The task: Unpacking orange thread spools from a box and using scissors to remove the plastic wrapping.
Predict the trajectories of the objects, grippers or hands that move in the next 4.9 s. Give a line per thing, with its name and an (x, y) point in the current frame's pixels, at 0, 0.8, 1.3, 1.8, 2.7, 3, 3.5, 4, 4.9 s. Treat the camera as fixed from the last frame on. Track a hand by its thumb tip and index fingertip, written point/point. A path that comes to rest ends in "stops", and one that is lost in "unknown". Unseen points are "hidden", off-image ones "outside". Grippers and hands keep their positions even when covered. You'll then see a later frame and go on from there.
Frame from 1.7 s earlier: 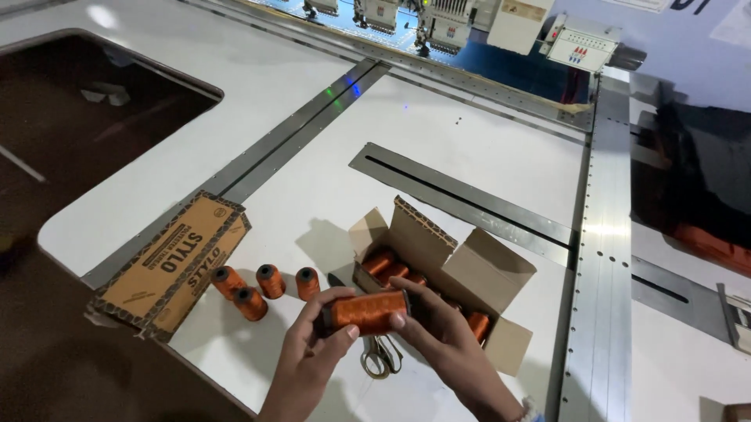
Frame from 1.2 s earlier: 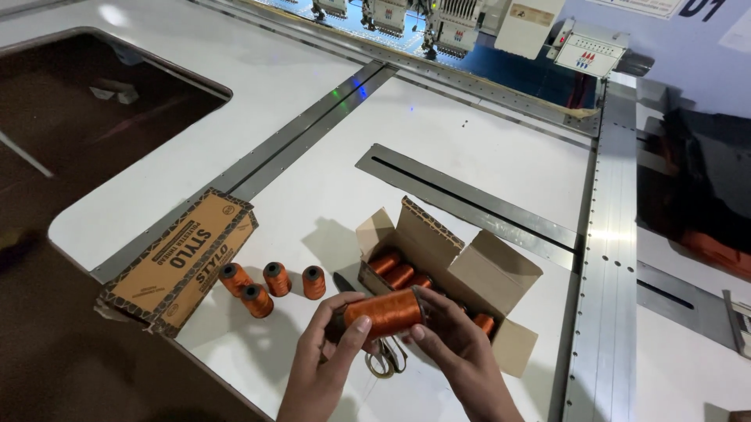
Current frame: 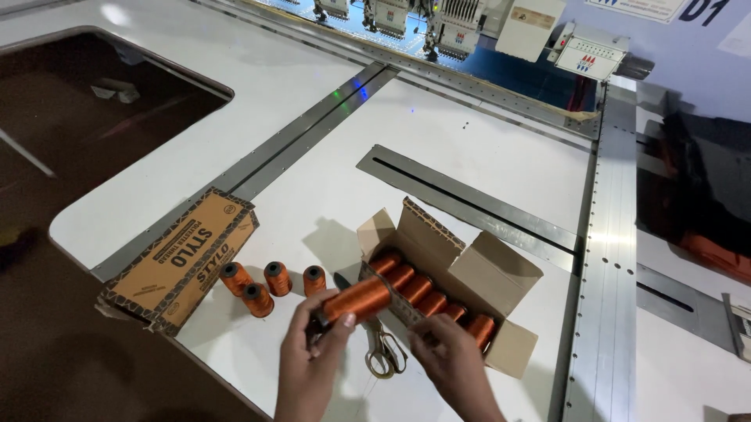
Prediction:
orange thread spool: (353, 302) (305, 320) (300, 313) (301, 308) (311, 310) (312, 311) (315, 313) (314, 312) (330, 311)
brass-handled scissors: (373, 327) (369, 328) (364, 341) (356, 336) (359, 334) (359, 333) (373, 333) (379, 331) (362, 334)
left hand: (348, 320)/(341, 297) (302, 325)/(291, 310) (306, 322)/(289, 300) (308, 316)/(286, 292) (319, 322)/(296, 293) (321, 322)/(298, 291) (316, 319)/(298, 295) (309, 317)/(296, 302) (328, 325)/(314, 296)
right hand: (410, 338)/(411, 340) (374, 354)/(381, 360) (364, 361)/(382, 389) (366, 353)/(381, 380) (367, 354)/(381, 379) (368, 355)/(381, 379) (371, 354)/(388, 381) (388, 361)/(393, 349) (369, 313)/(369, 313)

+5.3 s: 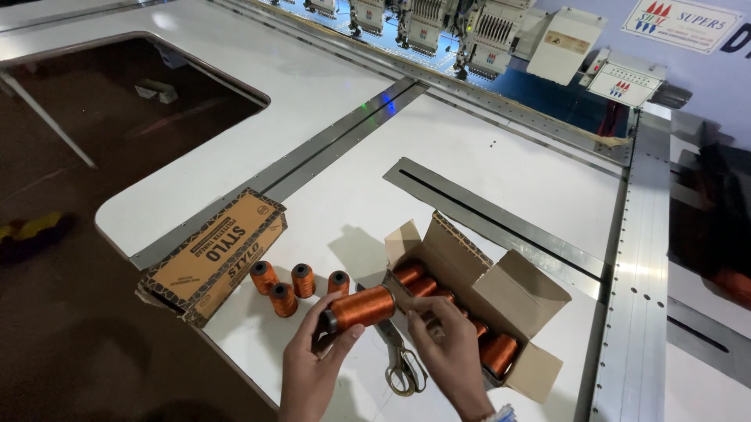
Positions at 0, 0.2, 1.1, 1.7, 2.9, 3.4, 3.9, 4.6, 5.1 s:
orange thread spool: (359, 309) (366, 311) (379, 311) (383, 313) (380, 307) (373, 307) (375, 312) (377, 316) (385, 333)
left hand: (358, 324)/(341, 294) (362, 325)/(344, 291) (375, 328)/(359, 296) (379, 333)/(367, 298) (378, 330)/(360, 294) (367, 317)/(353, 298) (371, 323)/(355, 299) (353, 314)/(367, 313) (359, 325)/(370, 327)
right hand: (408, 315)/(402, 311) (404, 306)/(391, 311) (429, 301)/(418, 304) (414, 316)/(418, 318) (412, 334)/(419, 323) (422, 309)/(413, 306) (415, 319)/(413, 326) (411, 307)/(419, 313) (424, 281)/(421, 295)

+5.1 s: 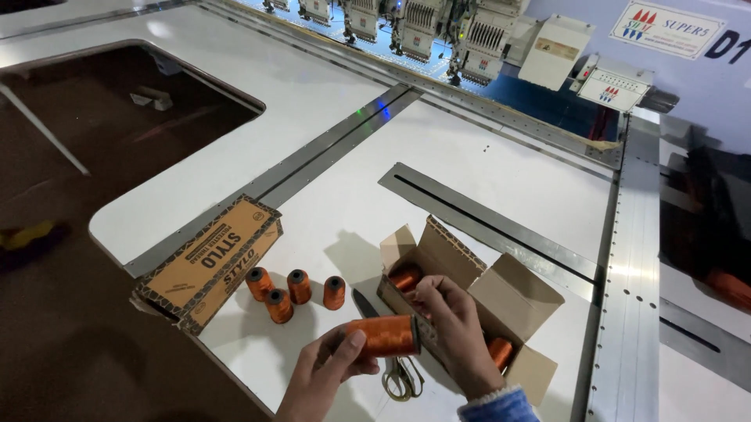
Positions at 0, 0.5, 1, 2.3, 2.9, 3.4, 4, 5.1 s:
orange thread spool: (383, 336) (371, 323) (364, 317) (479, 340) (480, 340) (476, 353) stops
orange thread spool: (333, 293) (333, 293) (333, 293) (338, 289) (373, 289) (409, 304) (392, 315) (402, 331)
left hand: (356, 328)/(367, 330) (340, 316)/(365, 327) (336, 313)/(359, 325) (337, 302)/(338, 266) (375, 295)/(368, 272) (398, 306)/(390, 287) (390, 318)/(375, 306) (368, 304)/(399, 324)
right hand: (421, 284)/(417, 298) (411, 304)/(419, 323) (398, 322)/(385, 322) (483, 341)/(465, 319) (470, 330)/(496, 334) (478, 323)/(481, 323) (427, 327)/(427, 316) (467, 331)/(458, 328)

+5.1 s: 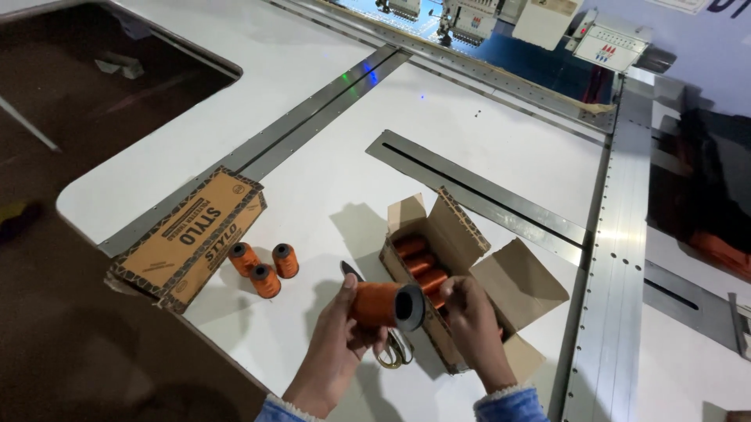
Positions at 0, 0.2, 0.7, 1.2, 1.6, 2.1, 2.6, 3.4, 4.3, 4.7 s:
orange thread spool: (385, 305) (396, 290) (408, 285) (416, 289) (436, 280) (474, 277) (443, 298) hidden (454, 297) (454, 297)
orange thread spool: (264, 280) (264, 280) (264, 280) (264, 280) (264, 280) (264, 280) (264, 280) (336, 295) (379, 303) (379, 308)
left hand: (349, 278)/(383, 297) (370, 278)/(373, 287) (394, 292)/(383, 273) (412, 305)/(395, 279) (432, 296)/(414, 276) (355, 281)/(343, 264) (268, 288)/(261, 269) (342, 305)/(323, 279) (376, 324)/(368, 285) (385, 319)/(377, 293)
right hand: (454, 299)/(444, 297) (457, 295)/(443, 287) (450, 296)/(441, 303) (458, 292)/(458, 316) (483, 290)/(461, 279) (465, 298)/(463, 258) (458, 310)/(431, 293) (422, 305)/(411, 293) (417, 318)/(403, 303) (418, 318)/(413, 298)

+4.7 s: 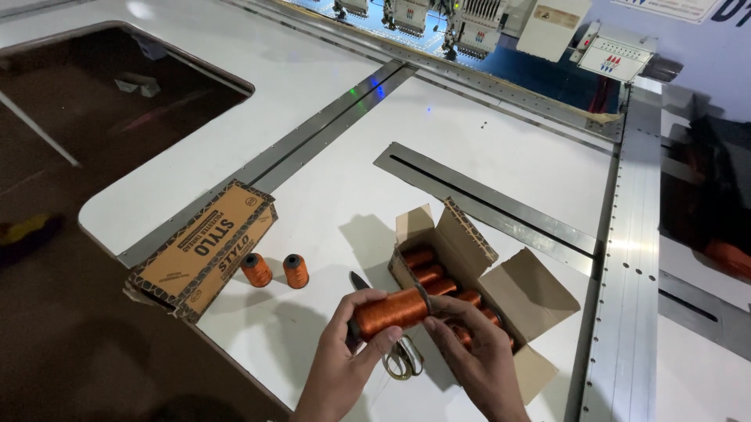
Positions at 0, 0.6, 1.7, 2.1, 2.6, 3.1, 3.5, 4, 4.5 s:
orange thread spool: (391, 313) (391, 316) (380, 333) (402, 323) (458, 287) (453, 285) stops
orange thread spool: (296, 271) (296, 271) (296, 271) (296, 271) (296, 271) (294, 266) (298, 272) (354, 276) (379, 298)
left hand: (397, 324)/(388, 299) (401, 336)/(393, 299) (360, 309)/(375, 310) (391, 314)/(391, 313) (378, 315)/(375, 302) (309, 274)/(307, 250) (292, 286)/(307, 264) (340, 279)/(338, 263) (361, 308)/(359, 285)
right hand: (428, 324)/(424, 305) (434, 322)/(428, 314) (471, 335)/(463, 317) (408, 361)/(401, 336) (461, 288)/(452, 283) (451, 272)/(473, 265) (450, 278)/(482, 286) (429, 291)/(430, 293) (415, 309)/(411, 307)

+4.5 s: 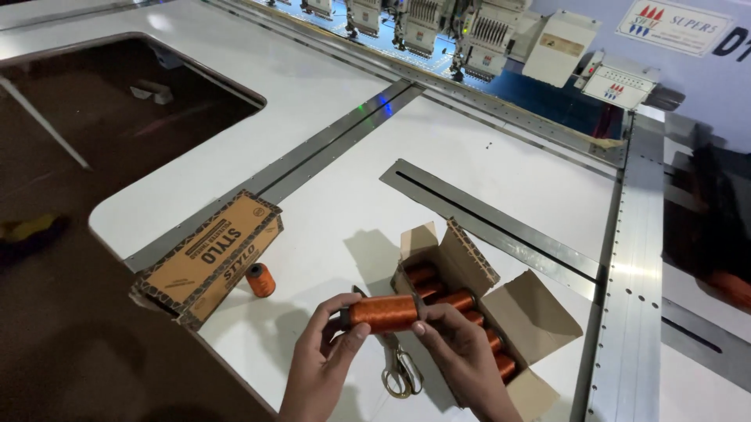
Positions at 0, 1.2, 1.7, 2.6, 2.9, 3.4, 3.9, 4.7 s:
orange thread spool: (383, 313) (375, 326) (387, 336) (387, 330) (378, 320) (385, 333) (383, 334) (364, 327)
left hand: (364, 322)/(363, 299) (365, 345)/(362, 321) (372, 350)/(374, 326) (376, 348)/(378, 330) (365, 340)/(362, 323) (363, 356)/(372, 326) (385, 350)/(380, 316) (365, 344)/(361, 311)
right hand: (418, 326)/(413, 323) (415, 335)/(417, 323) (441, 324)/(444, 328) (425, 344)/(427, 342) (414, 374)/(418, 365) (422, 343)/(420, 329) (424, 348)/(423, 339) (415, 363)/(412, 365)

